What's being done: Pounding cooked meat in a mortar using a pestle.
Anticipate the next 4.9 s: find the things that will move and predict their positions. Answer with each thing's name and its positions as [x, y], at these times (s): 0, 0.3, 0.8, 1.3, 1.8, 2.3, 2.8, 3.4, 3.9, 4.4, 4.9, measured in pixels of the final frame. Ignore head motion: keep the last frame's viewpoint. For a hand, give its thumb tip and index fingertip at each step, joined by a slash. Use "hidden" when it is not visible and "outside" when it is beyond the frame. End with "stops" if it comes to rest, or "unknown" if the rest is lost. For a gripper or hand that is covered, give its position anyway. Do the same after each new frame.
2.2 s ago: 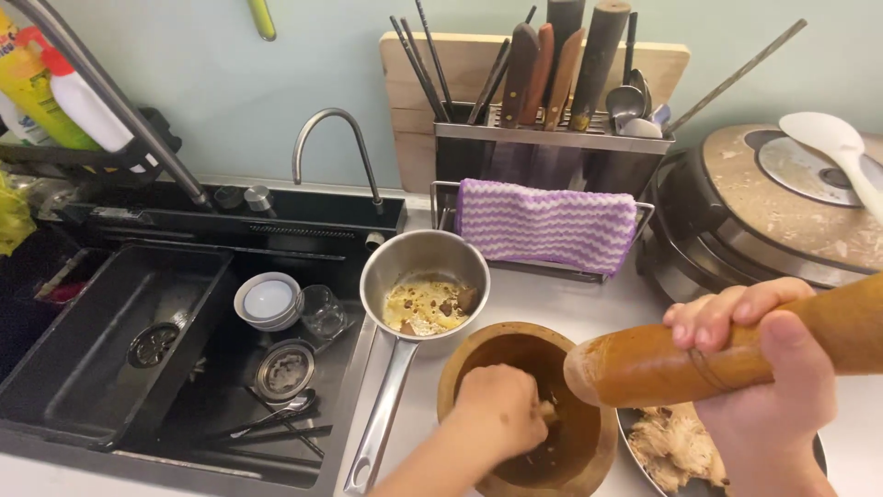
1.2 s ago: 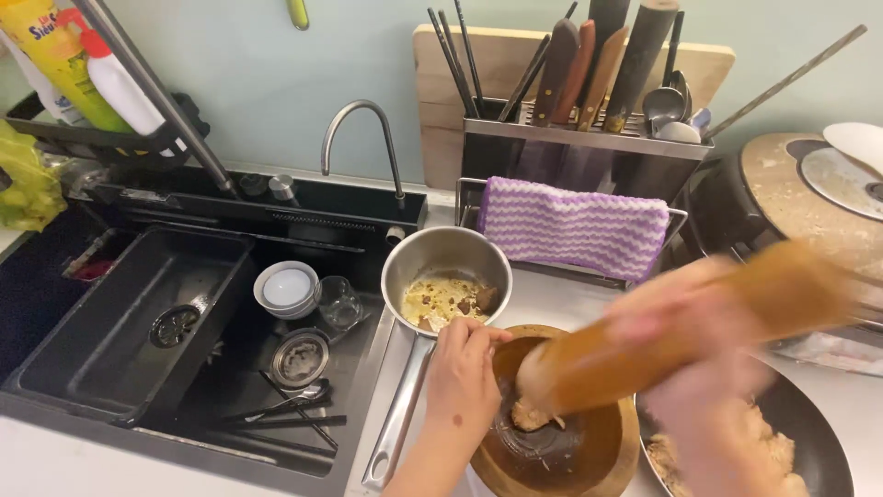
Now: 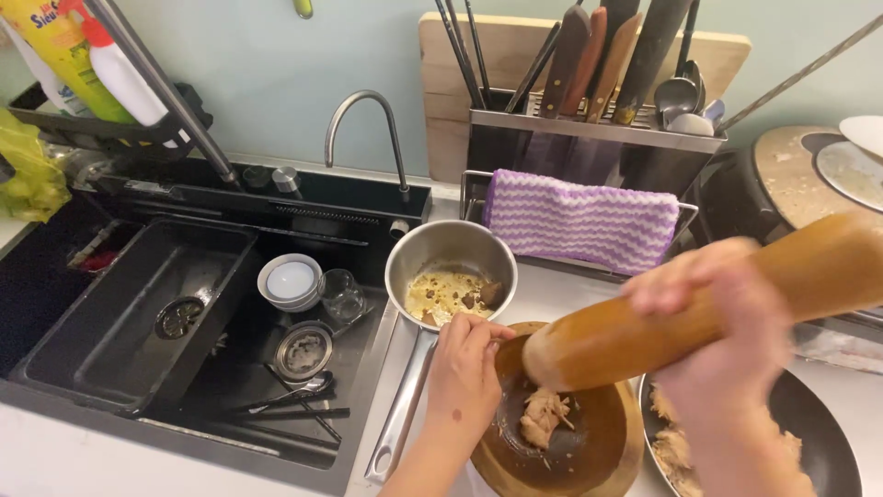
wooden pestle: [711, 306] [686, 320] [739, 320] [691, 346] [622, 374] [673, 358] [790, 373] [677, 361] [598, 373] [638, 359] [729, 332]
pale piece of cooked meat: [544, 416] [544, 416] [544, 416] [544, 416] [544, 416] [544, 416] [567, 436] [540, 432] stops
left hand: [491, 348]/[505, 337] [493, 347]/[506, 338] [496, 351]/[509, 341] [497, 351]/[508, 344] [494, 351]/[507, 346] [514, 371]/[525, 361] [546, 431]/[533, 418] [508, 347]/[527, 331] [497, 371]/[515, 354] [487, 372]/[496, 357] [480, 362]/[483, 345]
right hand: [731, 267]/[706, 283] [697, 277]/[684, 289] [815, 277]/[777, 298] [674, 321]/[664, 325] [597, 361]/[603, 353] [656, 332]/[651, 335] [835, 348]/[793, 363] [646, 331]/[642, 324] [568, 352]/[585, 345] [588, 337]/[603, 329] [679, 329]/[661, 337]

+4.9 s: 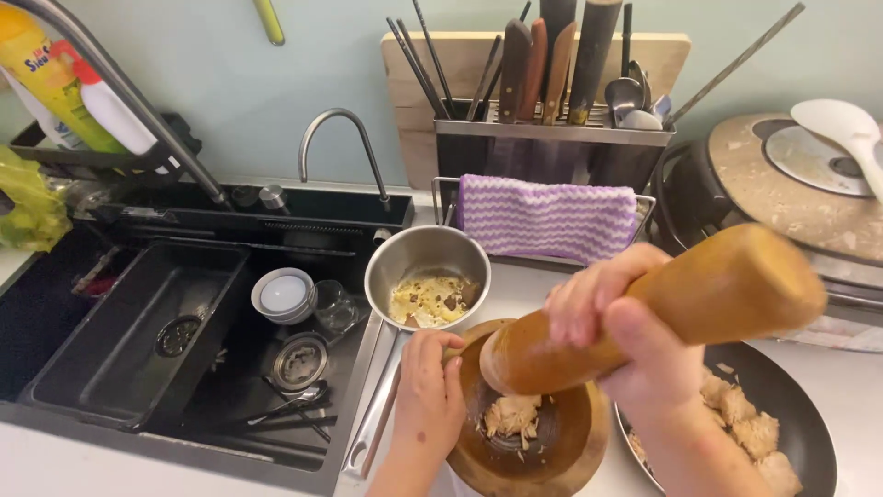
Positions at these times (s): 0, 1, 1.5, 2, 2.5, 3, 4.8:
wooden pestle: [642, 315] [549, 346] [609, 320] [617, 314] [628, 335] [577, 376] [739, 418]
left hand: [454, 364]/[455, 348] [453, 364]/[453, 348] [452, 366]/[452, 351] [451, 364]/[455, 351] [452, 365]/[460, 356] [456, 370]/[464, 361] [484, 360]/[489, 352]
right hand: [597, 316]/[590, 325] [538, 319]/[546, 322] [610, 290]/[602, 303] [627, 286]/[615, 298] [653, 310]/[638, 328] [558, 358]/[561, 354] [852, 387]/[824, 396]

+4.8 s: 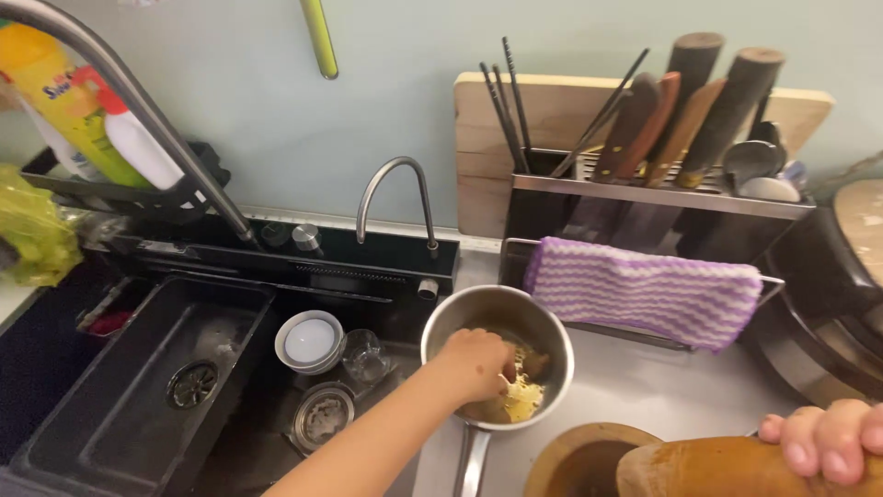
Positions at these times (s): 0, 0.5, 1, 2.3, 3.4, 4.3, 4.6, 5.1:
wooden pestle: [773, 472] [772, 468] [761, 402] [696, 335] [677, 328] [703, 354] [620, 370] [657, 347]
small browned chunk of meat: [535, 364] [538, 360] hidden [535, 416] stops
left hand: [497, 386]/[502, 377] [540, 377]/[526, 360] [562, 461]/[546, 436] [488, 361]/[505, 334] stops
right hand: outside/[873, 461] outside/[871, 470] [881, 363]/[857, 375] [686, 304]/[675, 307] [662, 302]/[658, 317] [782, 313]/[737, 328] [606, 342]/[613, 346] [652, 321]/[644, 320]

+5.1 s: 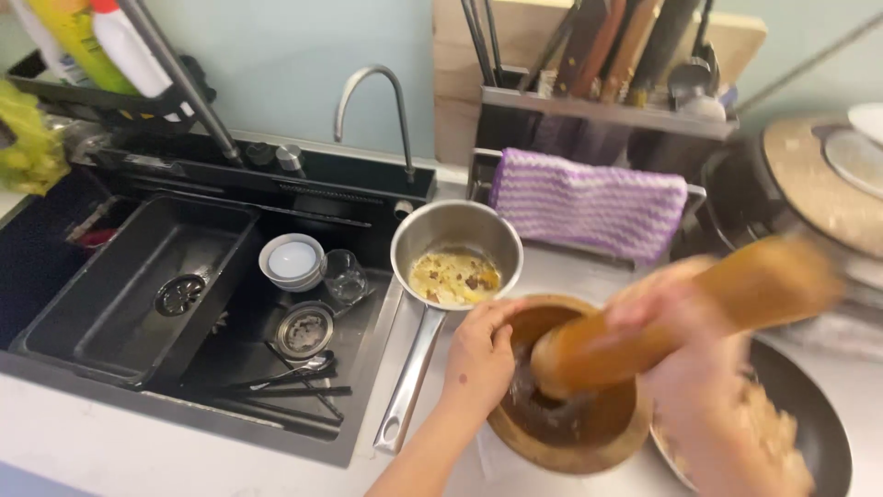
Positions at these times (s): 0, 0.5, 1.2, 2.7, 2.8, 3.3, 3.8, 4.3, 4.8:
wooden pestle: [679, 318] [720, 307] [655, 340] [795, 347] [795, 344] [687, 308] [630, 323] [697, 292] [734, 278]
small browned chunk of meat: [551, 387] [551, 387] [551, 387] [565, 375] [563, 375] [558, 375] [553, 375] stops
left hand: [503, 331]/[520, 306] [502, 327]/[519, 302] [506, 327]/[522, 302] [558, 384]/[544, 378] [560, 377]/[535, 379] [518, 322]/[529, 305] [510, 324]/[519, 304] stops
right hand: [676, 291]/[666, 293] [783, 265]/[752, 285] [692, 298]/[685, 306] [882, 315]/[839, 340] [868, 316]/[828, 337] [675, 287]/[662, 292] [607, 299]/[614, 301] [709, 258]/[691, 269] [804, 222]/[768, 240]

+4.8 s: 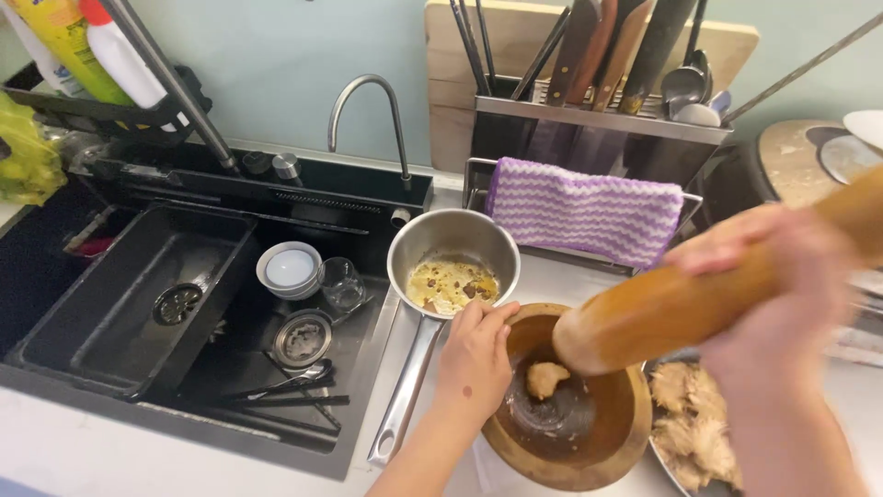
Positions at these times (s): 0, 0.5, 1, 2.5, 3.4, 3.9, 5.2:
wooden pestle: [724, 280] [729, 273] [674, 301] [724, 261] [705, 266] [702, 288] [679, 316]
right hand: [791, 223]/[757, 242] [781, 208]/[770, 230] [639, 275]/[641, 282] [690, 233]/[687, 237] [715, 229]/[702, 243] [739, 255]/[713, 272] [761, 267]/[732, 288]

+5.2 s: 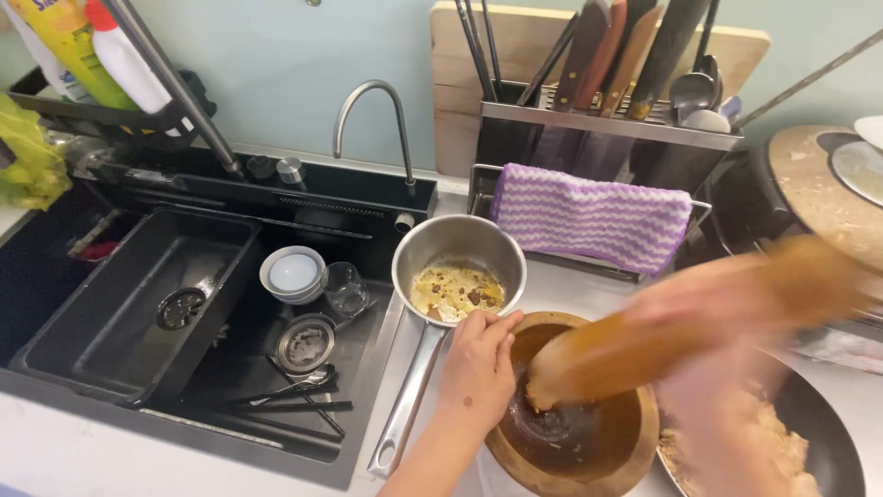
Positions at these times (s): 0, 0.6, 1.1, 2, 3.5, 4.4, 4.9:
wooden pestle: [690, 324] [693, 316] [744, 281] [737, 305] [639, 316] [739, 329] [807, 328]
small browned chunk of meat: [539, 396] [539, 396] [539, 396] [539, 396] [539, 396] [574, 403] hidden
left hand: [507, 340]/[520, 317] [506, 339]/[517, 317] [506, 337]/[517, 315] [508, 334]/[520, 312] [503, 337]/[514, 315] [547, 372]/[548, 360] [566, 399]/[540, 390]
right hand: [777, 276]/[745, 297] [699, 275]/[687, 286] [758, 242]/[733, 257] [779, 258]/[746, 286] [626, 276]/[622, 283] [735, 286]/[733, 293] [822, 286]/[819, 295]

